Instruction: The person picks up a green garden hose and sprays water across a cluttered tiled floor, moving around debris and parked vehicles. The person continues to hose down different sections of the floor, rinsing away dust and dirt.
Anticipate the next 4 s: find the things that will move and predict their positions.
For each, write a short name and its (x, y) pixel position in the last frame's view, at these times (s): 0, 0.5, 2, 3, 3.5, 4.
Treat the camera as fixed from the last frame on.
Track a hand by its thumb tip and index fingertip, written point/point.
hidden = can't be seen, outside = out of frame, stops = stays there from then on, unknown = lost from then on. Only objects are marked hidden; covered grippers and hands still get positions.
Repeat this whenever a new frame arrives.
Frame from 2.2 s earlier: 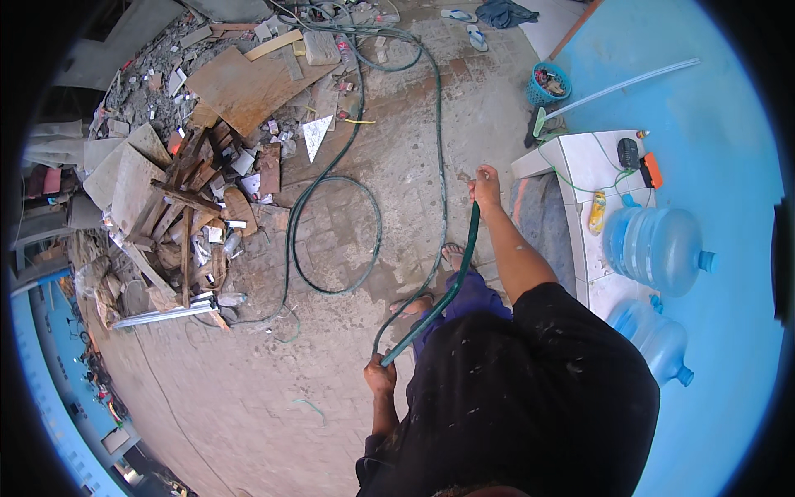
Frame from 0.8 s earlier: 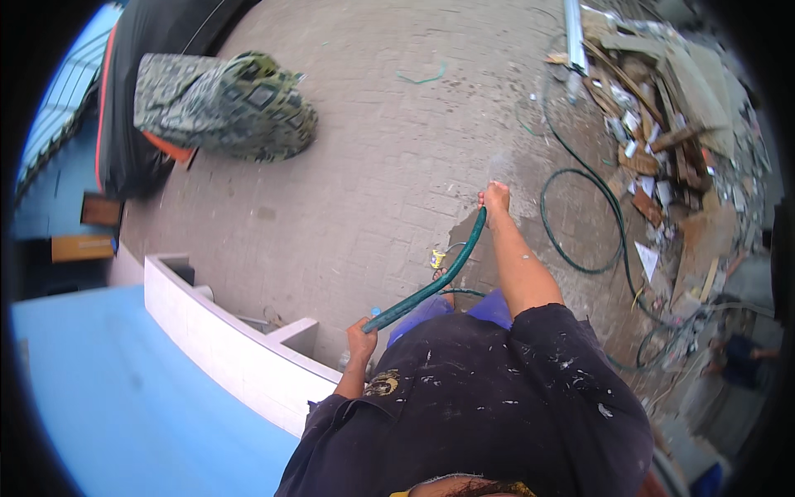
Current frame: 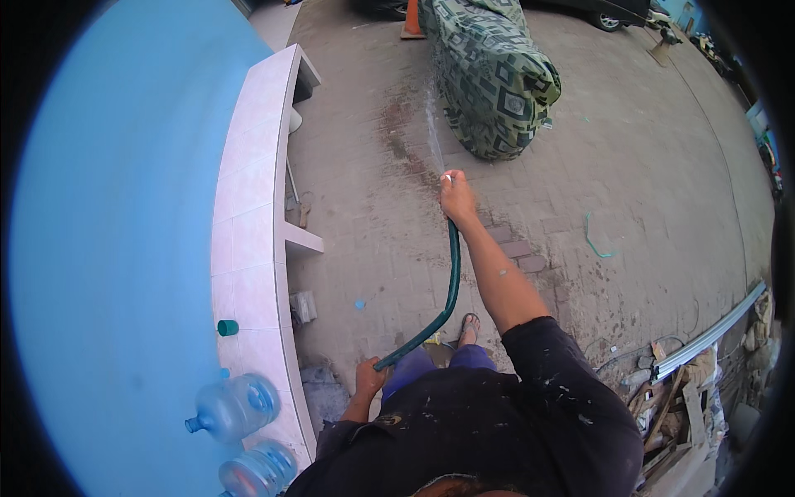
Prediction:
green garden hose: (447, 311) (463, 277) (402, 129) (433, 133) (448, 160) (466, 174)
left hand: (387, 365)/(382, 368) (419, 364)/(412, 368) (405, 222)/(403, 237) (439, 224)/(439, 234) (462, 243)/(463, 254) (488, 248)/(493, 260)
right hand: (446, 175)/(448, 175) (445, 143)/(447, 144) (360, 37)/(364, 39) (387, 60)/(388, 63) (390, 103)/(392, 105) (385, 136)/(386, 137)

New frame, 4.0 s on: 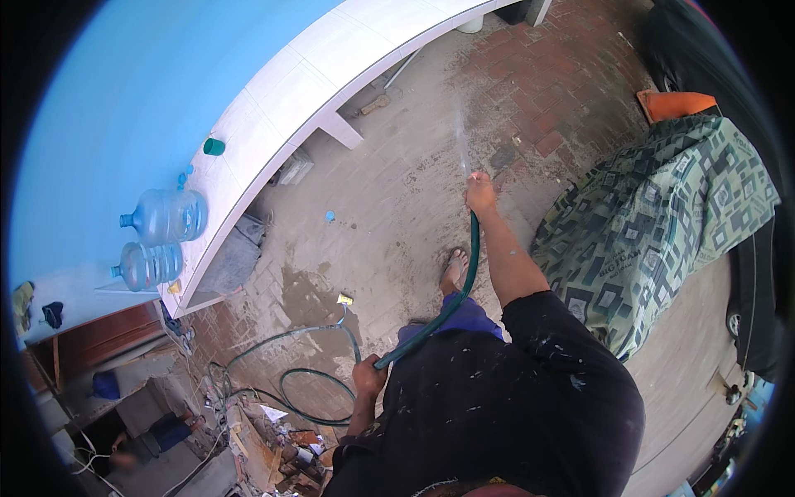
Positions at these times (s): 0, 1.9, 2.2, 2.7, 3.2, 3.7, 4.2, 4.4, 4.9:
green garden hose: (455, 304) (387, 405) (370, 436) (393, 460) (404, 451) (441, 435) (441, 461) (441, 458) (456, 489)
left hand: (387, 358)/(380, 366) (365, 449)/(364, 454) (370, 474)/(370, 479) (375, 486)/(377, 491) (383, 481)/(383, 484) (401, 469)/(398, 471) (422, 494)/outside (431, 494)/outside outside
right hand: (470, 176)/(471, 176) (389, 308)/(396, 302) (322, 365)/(326, 360) (365, 398)/(366, 394) (404, 381)/(409, 376) (496, 356)/(499, 353) (415, 389)/(417, 385) (454, 381)/(460, 377) (390, 457)/(391, 452)

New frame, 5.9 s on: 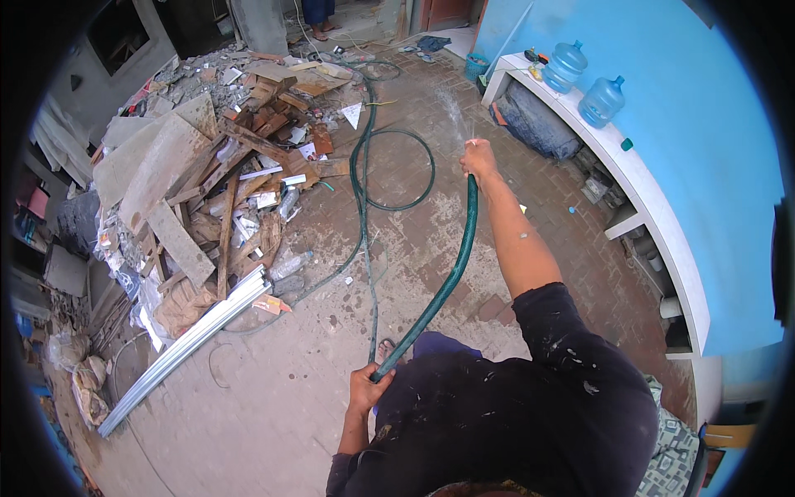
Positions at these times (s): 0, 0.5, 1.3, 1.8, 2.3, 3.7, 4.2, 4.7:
green garden hose: (447, 288) (443, 334) (410, 378) (324, 389) (360, 444) outside outside outside
left hand: (388, 372)/(381, 375) (364, 392)/(355, 403) (314, 349)/(303, 356) (241, 377)/(235, 388) (282, 391)/(268, 395) outside outside outside
right hand: (465, 142)/(463, 146) (450, 219)/(450, 219) (513, 356)/(509, 357) (414, 316)/(416, 316) (464, 440)/(464, 440) (270, 450)/(272, 446) (326, 467)/(329, 463) (396, 493)/(398, 489)

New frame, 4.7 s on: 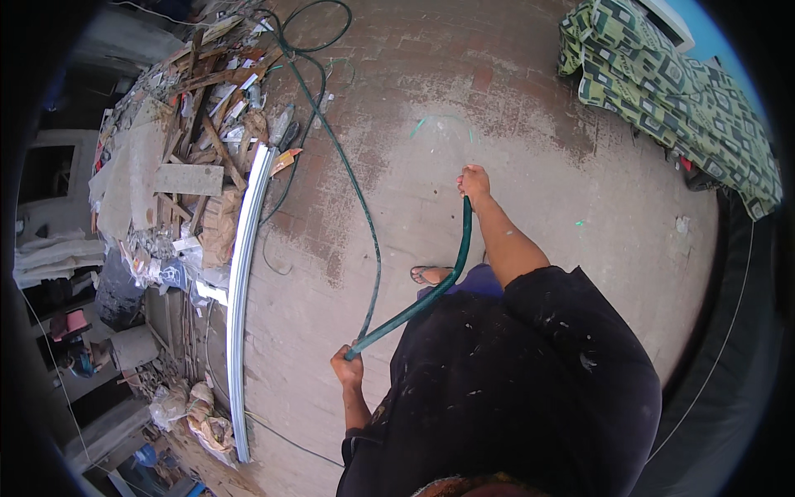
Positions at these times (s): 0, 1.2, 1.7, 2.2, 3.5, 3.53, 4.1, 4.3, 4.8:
green garden hose: (439, 291) (579, 298) (584, 302) (570, 324) (574, 336) (575, 337) (567, 349) (562, 353) (570, 345)
left hand: (355, 340)/(352, 359) (491, 262)/(477, 266) (508, 254)/(495, 254) (502, 255)/(488, 254) (497, 313)/(481, 321) (499, 315)/(483, 323) (497, 331)/(480, 342) (489, 338)/(472, 349) (502, 326)/(487, 333)
right hand: (464, 169)/(465, 168) (664, 285)/(662, 284) (665, 312)/(663, 312) (635, 363)/(632, 364) (654, 287)/(652, 286) (654, 286)/(651, 285) (640, 289)/(638, 286) (633, 282)/(630, 280) (635, 324)/(633, 323)

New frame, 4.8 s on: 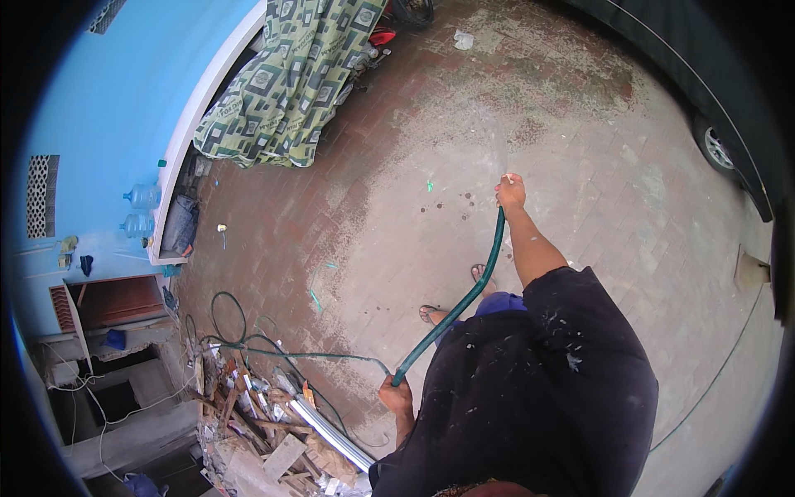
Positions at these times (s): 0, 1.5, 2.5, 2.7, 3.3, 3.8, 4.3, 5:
green garden hose: (468, 298) (496, 290) (538, 375) (549, 387) (596, 402) (640, 417) (617, 417) (611, 426)
left hand: (400, 369)/(400, 382) (404, 341)/(399, 350) (438, 380)/(429, 384) (447, 386)/(438, 389) (504, 394)/(493, 394) (584, 414)/(573, 417) (542, 432)/(536, 437) (535, 448)/(526, 455)
right hand: (503, 176)/(505, 177) (572, 178)/(573, 179) (645, 321)/(646, 320) (652, 340)/(652, 340) (683, 373)/(682, 372) (709, 382)/(707, 381) (686, 336)/(684, 334) (681, 355)/(681, 353)

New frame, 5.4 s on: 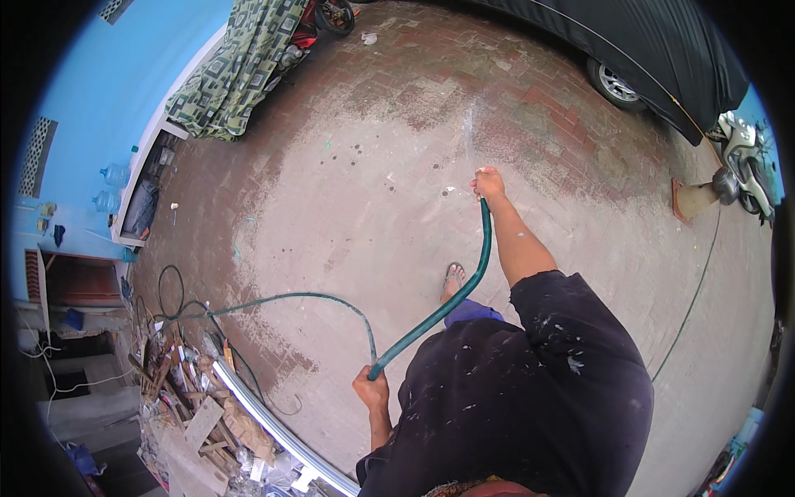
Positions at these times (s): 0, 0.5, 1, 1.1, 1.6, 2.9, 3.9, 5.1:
green garden hose: (460, 296) (456, 354) (509, 318) (529, 318) (558, 315) (516, 320) (453, 358) (512, 371)
left hand: (377, 362)/(377, 377) (409, 427)/(416, 439) (416, 378)/(416, 392) (426, 358)/(422, 374) (464, 316)/(455, 323) (477, 404)/(486, 415) (442, 431)/(454, 438) (465, 437)/(474, 446)
right hand: (476, 170)/(478, 171) (425, 211)/(428, 208) (538, 193)/(540, 189) (571, 207)/(572, 202) (640, 281)/(644, 284) (467, 203)/(468, 197) (344, 291)/(344, 285) (429, 296)/(427, 287)

